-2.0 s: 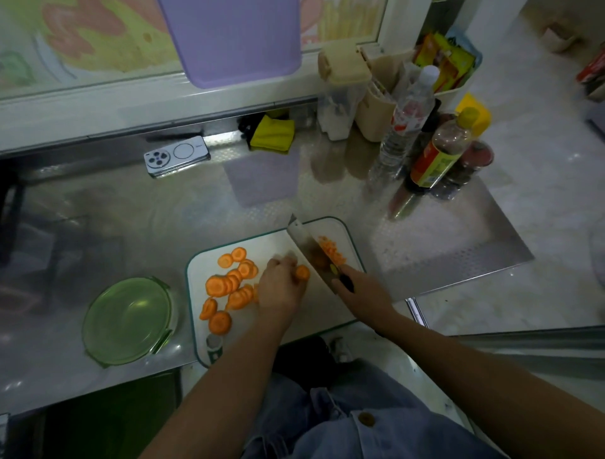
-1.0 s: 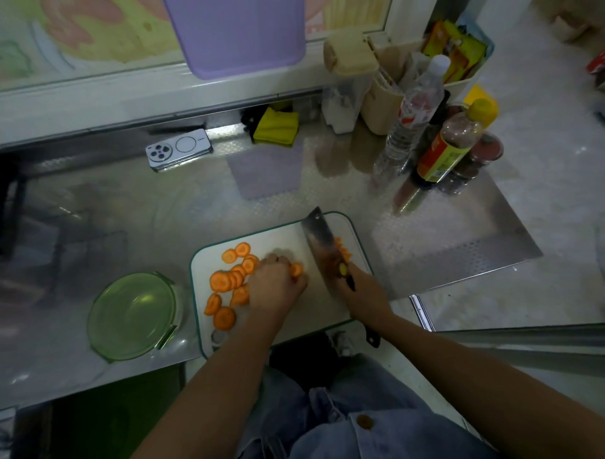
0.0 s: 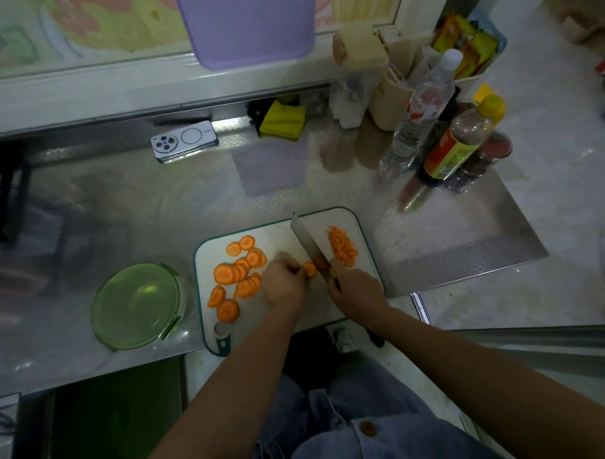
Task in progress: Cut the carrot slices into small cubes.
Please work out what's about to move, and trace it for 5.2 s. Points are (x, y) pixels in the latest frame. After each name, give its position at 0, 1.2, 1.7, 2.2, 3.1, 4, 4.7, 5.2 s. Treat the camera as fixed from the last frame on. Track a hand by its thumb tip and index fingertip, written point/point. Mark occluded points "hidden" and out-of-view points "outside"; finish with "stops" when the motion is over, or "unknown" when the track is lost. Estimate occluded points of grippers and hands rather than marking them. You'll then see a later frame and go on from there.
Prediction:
steel cleaver with black handle: (319, 256) (316, 251) (313, 258) (307, 255) (305, 257) (306, 260) (331, 237) (331, 249)
left hand: (304, 267)/(298, 269) (308, 266)/(302, 269) (310, 267)/(303, 268) (307, 269)/(303, 270) (306, 267)/(302, 271) (304, 265)/(301, 268) (304, 263)/(297, 249) (312, 262)/(306, 251)
right hand: (329, 275)/(330, 261) (325, 269)/(328, 258) (324, 274)/(323, 262) (320, 272)/(319, 261) (318, 272)/(319, 263) (319, 277)/(319, 263) (333, 248)/(339, 225) (335, 261)/(340, 247)

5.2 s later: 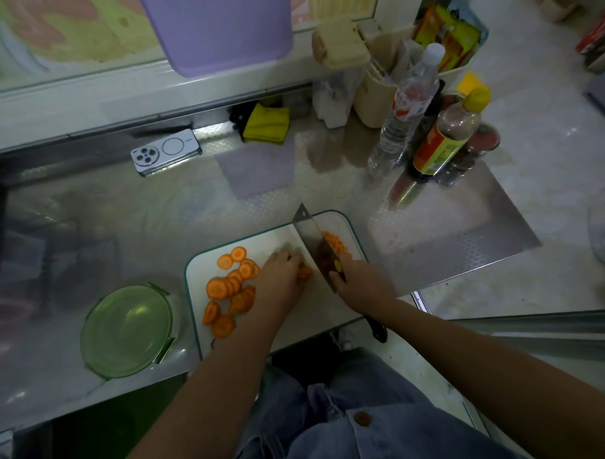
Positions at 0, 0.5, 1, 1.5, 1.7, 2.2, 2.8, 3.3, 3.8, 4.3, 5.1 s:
steel cleaver with black handle: (324, 256) (313, 253) (308, 257) (308, 248) (308, 253) (304, 260) (301, 260) (306, 250) (302, 262) (301, 251) (297, 264)
left hand: (306, 270)/(299, 258) (303, 271)/(292, 267) (299, 277)/(298, 273) (298, 278)/(297, 280) (297, 276)/(298, 273) (296, 275)/(299, 272) (293, 274)/(300, 272) (294, 274)/(298, 268) (291, 271)/(294, 273) (292, 275)/(296, 273) (289, 279)/(296, 278)
right hand: (330, 268)/(334, 253) (323, 269)/(327, 260) (319, 273)/(322, 268) (316, 265)/(320, 257) (317, 268)/(320, 260) (314, 275)/(318, 269) (316, 280)/(316, 273) (315, 269)/(320, 263) (312, 277)/(316, 273) (310, 269)/(316, 265) (309, 282)/(309, 261)

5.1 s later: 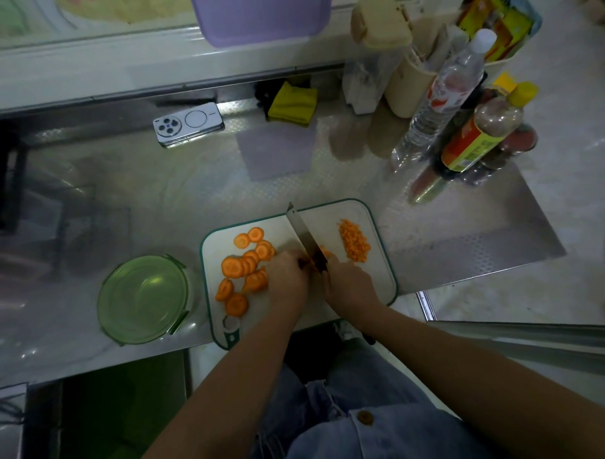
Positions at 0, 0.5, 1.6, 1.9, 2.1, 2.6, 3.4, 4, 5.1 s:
steel cleaver with black handle: (314, 250) (318, 246) (312, 254) (341, 243) (317, 247) (310, 257) (310, 256) (310, 255) (331, 250)
stack of small carrot slices: (318, 259) (314, 262) (328, 251) hidden hidden hidden hidden hidden hidden
stack of wide carrot slices: (237, 265) (237, 265) (237, 265) (237, 265) (237, 265) (237, 265) (238, 271) (237, 272) (312, 264)
left hand: (305, 264)/(312, 264) (307, 265)/(306, 266) (289, 264)/(290, 259) (284, 270)/(282, 265) (269, 266)/(263, 262) (231, 274)/(232, 248) (236, 277)/(234, 258) (238, 274)/(231, 252) (310, 262)/(297, 254)
right hand: (325, 269)/(326, 248) (325, 263)/(329, 253) (316, 268)/(321, 252) (344, 256)/(352, 266) (319, 262)/(326, 268) (305, 267)/(312, 262) (304, 267)/(317, 265) (303, 267)/(315, 261) (341, 268)/(345, 250)

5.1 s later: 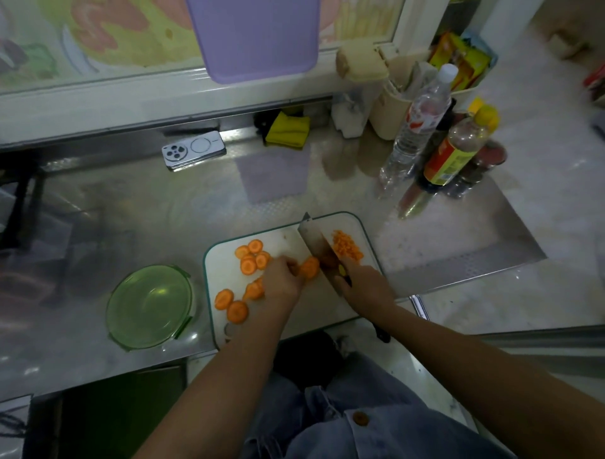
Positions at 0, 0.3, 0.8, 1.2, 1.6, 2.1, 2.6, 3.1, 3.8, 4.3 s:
left hand: (307, 269)/(294, 263) (303, 274)/(296, 267) (307, 269)/(299, 265) (312, 263)/(301, 263) (309, 272)/(303, 267) (316, 278)/(309, 261) (313, 276)/(300, 262) (309, 270)/(302, 272) stops
right hand: (336, 273)/(339, 257) (335, 267)/(334, 251) (336, 271)/(335, 255) (337, 270)/(337, 253) (333, 279)/(331, 257) (335, 279)/(338, 265) (334, 274)/(337, 265) (331, 277)/(330, 260) (327, 270)/(331, 270) (326, 272)/(330, 273)

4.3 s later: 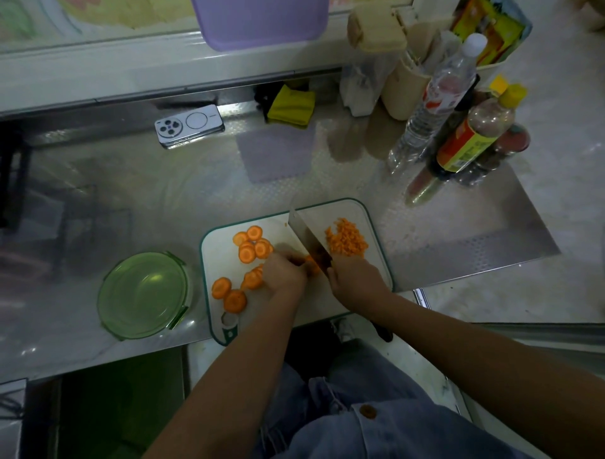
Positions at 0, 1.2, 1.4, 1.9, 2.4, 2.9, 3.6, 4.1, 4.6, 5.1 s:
steel cleaver with black handle: (318, 252) (310, 251) (310, 250) (310, 251) (307, 253) (313, 249) (302, 255) (303, 252) (344, 230) (350, 238)
left hand: (311, 260)/(302, 260) (304, 261)/(303, 261) (306, 261)/(302, 261) (303, 262)/(298, 261) (306, 262)/(302, 260) (301, 264)/(301, 260) (294, 259)/(281, 255) (289, 257)/(283, 254) (305, 270)/(314, 248) (319, 255)/(319, 248)
right hand: (328, 264)/(332, 264) (324, 267)/(317, 249) (323, 266)/(319, 245) (322, 264)/(319, 249) (321, 271)/(315, 244) (324, 263)/(325, 247) (319, 270)/(313, 251) (315, 265)/(313, 248) (348, 240)/(350, 235) (353, 249)/(357, 238)

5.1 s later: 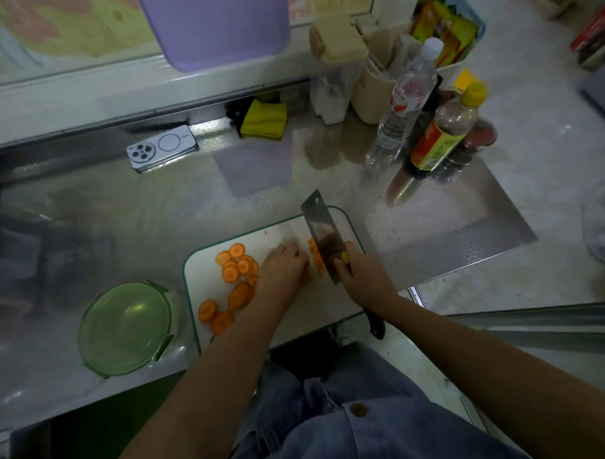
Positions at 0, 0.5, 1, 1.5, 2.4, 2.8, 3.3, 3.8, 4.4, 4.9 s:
steel cleaver with black handle: (332, 247) (309, 253) (311, 253) (307, 254) (294, 256) (297, 254) (293, 258) (292, 256) (289, 248) (290, 259)
stack of wide carrot slices: (307, 270) (288, 272) (291, 274) (291, 275) (292, 274) (292, 273) (292, 276) stops
left hand: (304, 267)/(304, 259) (293, 280)/(282, 251) (296, 284)/(289, 254) (293, 276)/(285, 263) (290, 282)/(286, 280) (283, 280)/(283, 276) (291, 282)/(287, 281) (282, 278)/(284, 276) (282, 282)/(283, 280) (285, 283)/(286, 282)
right hand: (336, 257)/(339, 246) (316, 265)/(320, 255) (319, 268)/(323, 258) (314, 269)/(318, 255) (307, 272)/(307, 255) (307, 267)/(308, 248) (307, 274)/(306, 259) (303, 269)/(305, 261) (300, 265)/(302, 252) (301, 274)/(302, 268)

